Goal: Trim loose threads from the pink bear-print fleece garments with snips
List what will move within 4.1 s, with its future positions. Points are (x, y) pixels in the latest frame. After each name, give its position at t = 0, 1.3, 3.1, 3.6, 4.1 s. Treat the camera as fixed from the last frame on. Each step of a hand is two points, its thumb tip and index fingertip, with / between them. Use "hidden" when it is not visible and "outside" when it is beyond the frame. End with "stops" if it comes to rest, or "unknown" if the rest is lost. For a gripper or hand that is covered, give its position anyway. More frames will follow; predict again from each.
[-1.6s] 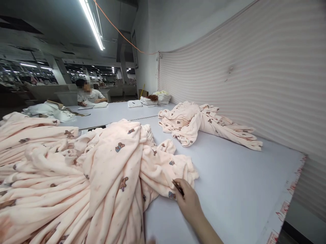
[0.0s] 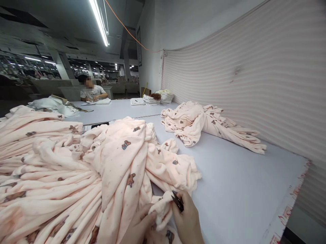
black thread snips: (177, 201) (186, 175) (192, 199) (199, 191) (196, 188)
pink bear-print fleece garment: (159, 213) (169, 175) (170, 184) (170, 179) (170, 178)
left hand: (158, 212)/(164, 214) (174, 224)/(173, 219) (176, 188)/(178, 191) (174, 197)/(174, 204) (175, 218)/(175, 198)
right hand: (175, 200)/(175, 204) (192, 178)/(185, 173) (184, 197)/(183, 195) (193, 190)/(190, 185) (193, 187)/(190, 191)

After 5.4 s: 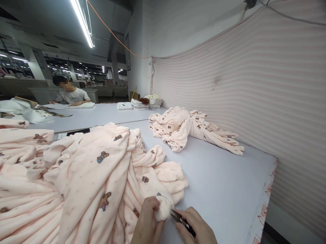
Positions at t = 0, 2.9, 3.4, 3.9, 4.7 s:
black thread snips: hidden (184, 211) (192, 204) (196, 201) (192, 215)
pink bear-print fleece garment: (152, 194) (164, 203) (166, 202) (167, 194) (162, 202)
left hand: (156, 218)/(160, 210) (167, 193)/(175, 199) (167, 196)/(168, 209) (167, 243)/(171, 222) (164, 218)/(165, 206)

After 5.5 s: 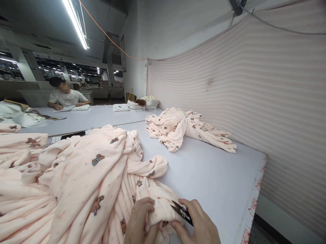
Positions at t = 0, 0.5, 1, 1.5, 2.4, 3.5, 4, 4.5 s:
black thread snips: (182, 212) (177, 216) (186, 216) (189, 210) (183, 208) outside (174, 243) (171, 161)
pink bear-print fleece garment: (155, 202) (155, 211) (157, 210) (162, 199) (159, 208) (146, 231) (148, 223) (153, 189)
left hand: (155, 216)/(155, 211) (156, 202)/(167, 212) (158, 206)/(165, 219) (159, 243)/(162, 232) unknown
right hand: (179, 216)/(177, 204) (173, 218)/(168, 205) (179, 207)/(173, 209) (183, 209)/(180, 213) (180, 208)/(181, 212) outside/(164, 230) outside/(162, 241) (168, 161)/(168, 161)

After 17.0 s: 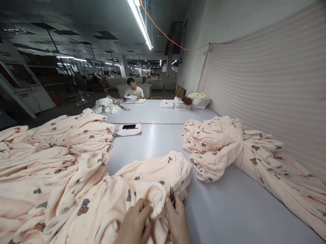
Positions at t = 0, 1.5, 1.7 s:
black thread snips: hidden (191, 187) (181, 195)
pink bear-print fleece garment: (138, 200) (147, 177) (147, 179)
left hand: (147, 220)/(154, 217) (166, 188)/(166, 183) (176, 188)/(175, 182)

